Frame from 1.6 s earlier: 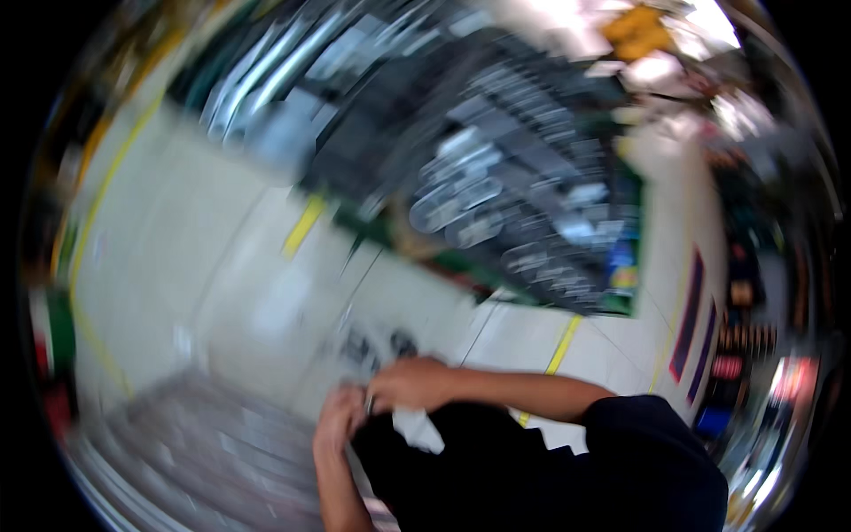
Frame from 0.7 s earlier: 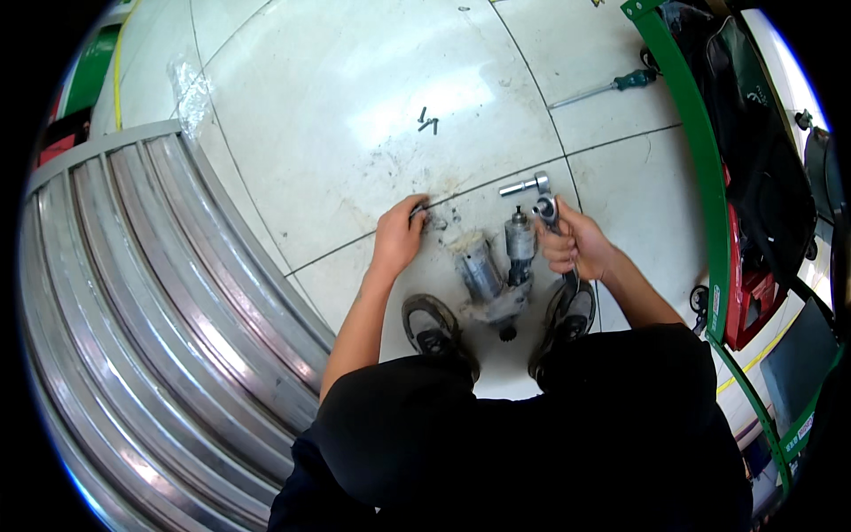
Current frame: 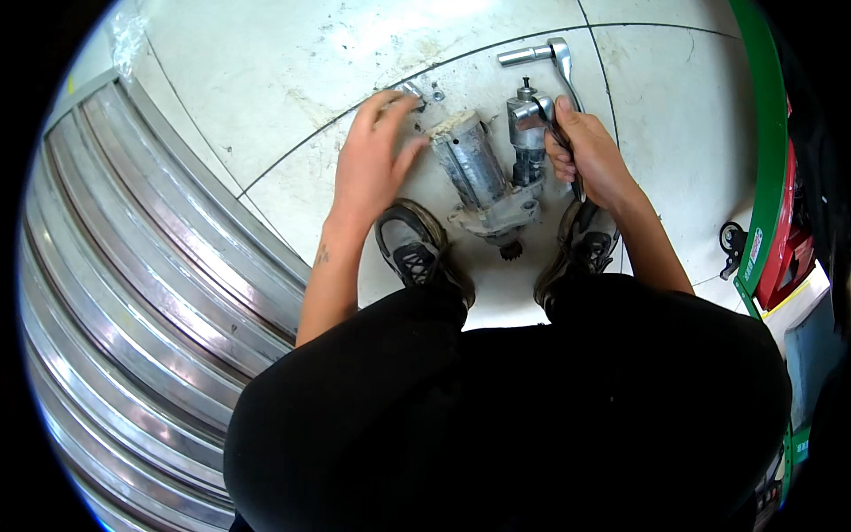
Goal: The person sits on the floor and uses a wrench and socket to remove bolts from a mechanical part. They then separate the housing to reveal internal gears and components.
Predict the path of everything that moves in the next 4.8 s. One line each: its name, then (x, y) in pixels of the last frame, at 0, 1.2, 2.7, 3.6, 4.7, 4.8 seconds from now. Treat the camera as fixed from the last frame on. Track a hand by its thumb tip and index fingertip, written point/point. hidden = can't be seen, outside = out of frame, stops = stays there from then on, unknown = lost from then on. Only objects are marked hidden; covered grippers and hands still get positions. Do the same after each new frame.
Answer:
starter motor: (481, 184) (490, 226) (500, 225) (500, 231) (495, 208) (493, 208)
small chrome ratchet wrench: (558, 137) (562, 179) (554, 195) (557, 203) (562, 160) (561, 164)
small chrome socket: (523, 112) (520, 183) (524, 192) (522, 201) (520, 133) (518, 140)
left hand: (426, 142)/(417, 94) (509, 256)/(494, 181) (523, 258)/(513, 183) (513, 266)/(516, 196) (516, 221)/(495, 163) (513, 218)/(494, 161)
right hand: (559, 96)/(526, 133) (538, 187)/(536, 163) (537, 207)/(532, 169) (532, 212)/(528, 198) (546, 123)/(539, 153) (544, 127)/(539, 158)

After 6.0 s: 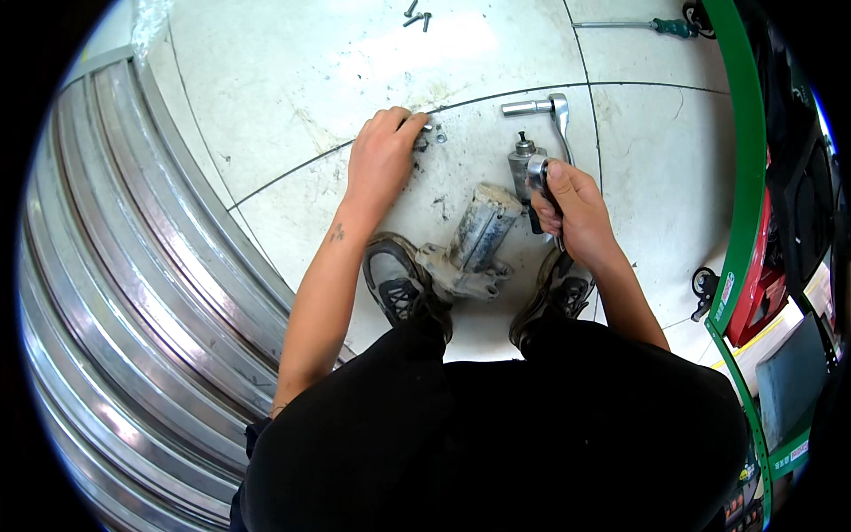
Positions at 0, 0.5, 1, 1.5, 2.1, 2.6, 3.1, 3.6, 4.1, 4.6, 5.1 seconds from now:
small chrome ratchet wrench: (547, 197) (538, 212) (528, 215) (544, 183) (517, 192) (528, 202) (556, 233) (558, 225) (557, 224) (554, 232) (528, 194)
small chrome socket: (427, 126) (495, 191) (502, 210) (514, 177) (505, 206) (507, 206) (506, 204) (511, 207) (512, 205) (511, 201) (510, 197)
left hand: (414, 136)/(424, 120) (482, 196)/(498, 185) (489, 202)/(503, 203) (510, 221)/(488, 166) (517, 230)/(502, 190) (514, 240)/(505, 203) (518, 232)/(508, 202) (513, 206)/(517, 203) (513, 212)/(511, 205) (509, 212)/(507, 204) (506, 200)/(510, 203)
right hand: (554, 159)/(528, 186) (544, 177)/(514, 209) (523, 210)/(512, 217) (526, 179)/(521, 178) (517, 208)/(518, 187) (517, 205)/(510, 181) (525, 197)/(530, 216) (537, 198)/(515, 192) (531, 191)/(514, 192) (533, 201)/(514, 192) (530, 196)/(513, 176)

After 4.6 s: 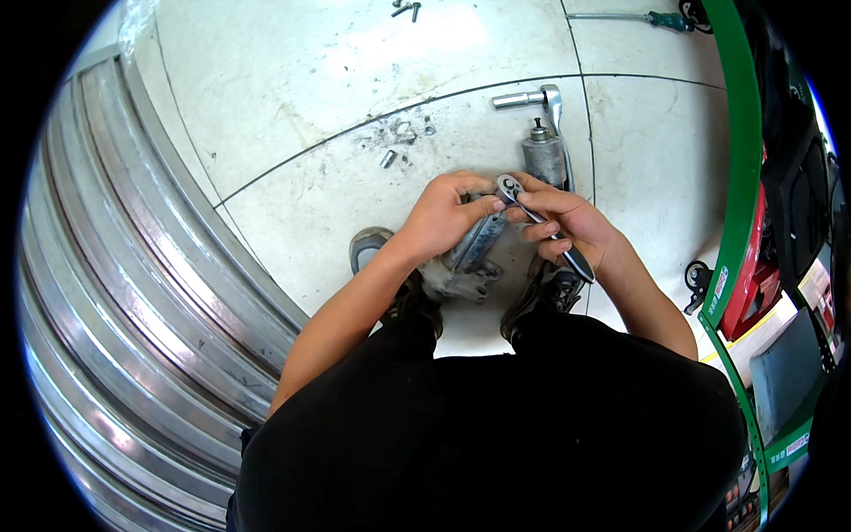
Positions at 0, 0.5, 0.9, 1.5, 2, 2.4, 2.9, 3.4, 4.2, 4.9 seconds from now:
small chrome ratchet wrench: (547, 226) (519, 187) (520, 195) (518, 196) (527, 200) (538, 208) (538, 210) (538, 221) (541, 217) (553, 229)
small chrome socket: (502, 194) (500, 190) (495, 200) (495, 203) (502, 205) (501, 204) (500, 204) (511, 217) (511, 221) (511, 213)
left hand: (500, 206)/(497, 198) (496, 193)/(500, 196) (492, 210)/(495, 191) (502, 236)/(500, 192) (510, 234)/(509, 163) (511, 230)/(518, 180) (510, 230)/(515, 183) (520, 240)/(527, 201) (520, 242)/(531, 204) (523, 236)/(532, 196)
right hand: (524, 194)/(505, 185) (521, 189)/(504, 169) (526, 203)/(498, 166) (527, 210)/(507, 173) (526, 208)/(512, 179) (541, 218)/(533, 192) (543, 221)/(531, 202) (538, 228)/(553, 239) (545, 223)/(549, 224) (521, 259)/(529, 230)

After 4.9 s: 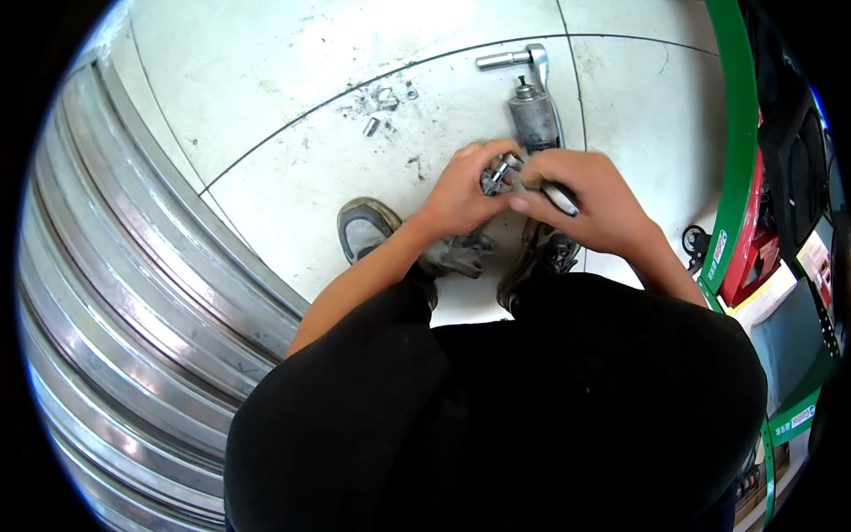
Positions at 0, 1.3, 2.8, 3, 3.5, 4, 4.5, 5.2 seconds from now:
starter motor: (473, 219) (474, 223) (461, 205) (417, 178) (413, 188) stops
small chrome ratchet wrench: (545, 188) (553, 206) (625, 164) (620, 159) (555, 157) (534, 147) (539, 200) (546, 144)
small chrome socket: (500, 173) (504, 179) (572, 180) (567, 168) (511, 195) (500, 186) (498, 184) (505, 189)
left hand: (514, 199)/(522, 158) (514, 204)/(524, 162) (506, 223)/(547, 172) (473, 212)/(525, 152) (477, 211)/(494, 169) (479, 209)/(491, 165) (482, 207)/(494, 162) (479, 194)/(488, 160)
right hand: (513, 220)/(520, 190) (552, 221)/(539, 209) (589, 178)/(594, 161) (581, 175)/(587, 156) (522, 197)/(526, 172) (518, 192)/(511, 172) (520, 199)/(508, 192) (518, 198)/(511, 180)

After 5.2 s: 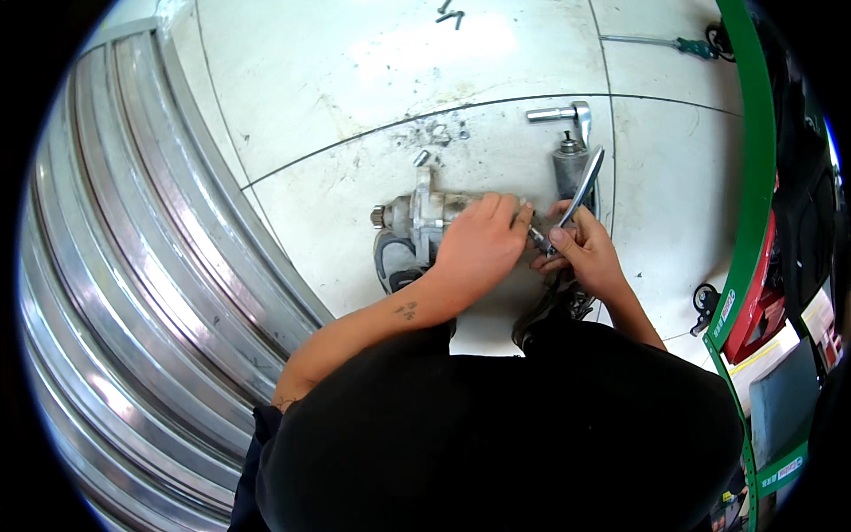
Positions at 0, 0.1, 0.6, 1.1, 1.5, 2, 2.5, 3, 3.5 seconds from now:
small chrome ratchet wrench: (578, 198) (571, 243) (576, 204) (560, 174) (563, 181) (559, 221) (565, 226) (554, 270) (566, 261)
small chrome socket: (536, 235) (535, 235) (538, 230) (539, 222) (533, 230) (530, 228) (527, 221) (532, 217) (527, 223)
left hand: (512, 237)/(524, 206) (511, 236)/(522, 210) (498, 237)/(503, 233) (499, 225)/(501, 218) (499, 230)/(498, 222) (499, 229)/(498, 222) (497, 224)/(503, 211) (496, 227)/(513, 212) (495, 228)/(513, 210)
right hand: (547, 246)/(543, 228) (546, 249)/(543, 227) (556, 234)/(550, 210) (549, 208)/(535, 196) (547, 216)/(540, 212) (549, 244)/(543, 234) (551, 235)/(540, 229) (556, 245)/(539, 243) (539, 234)/(531, 224)

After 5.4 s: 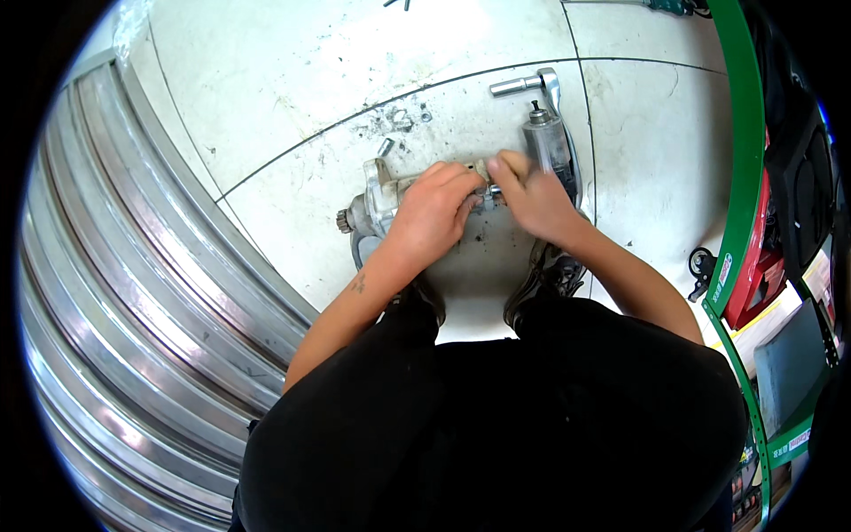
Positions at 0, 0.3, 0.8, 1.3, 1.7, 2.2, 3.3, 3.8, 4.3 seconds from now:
small chrome ratchet wrench: (535, 166) (531, 228) (507, 127) (549, 226) (527, 155) (523, 238) (343, 102) (357, 139) (357, 139)
small chrome socket: (493, 192) (496, 192) (501, 193) (502, 190) (520, 210) hidden (497, 191) stops
left hand: (475, 205)/(478, 185) (447, 220)/(462, 160) (450, 195)/(466, 169) (453, 210)/(462, 195) (453, 206)/(453, 205) (513, 229)/(503, 191) (355, 97)/(336, 87) (482, 208)/(483, 161) (474, 204)/(475, 161)
right hand: (486, 162)/(502, 180) (483, 185)/(496, 182) (491, 158)/(500, 185) (504, 191)/(509, 182) (514, 171)/(518, 195) (511, 247)/(503, 210) (504, 182)/(499, 187) (498, 182)/(513, 208) (504, 180)/(497, 183)

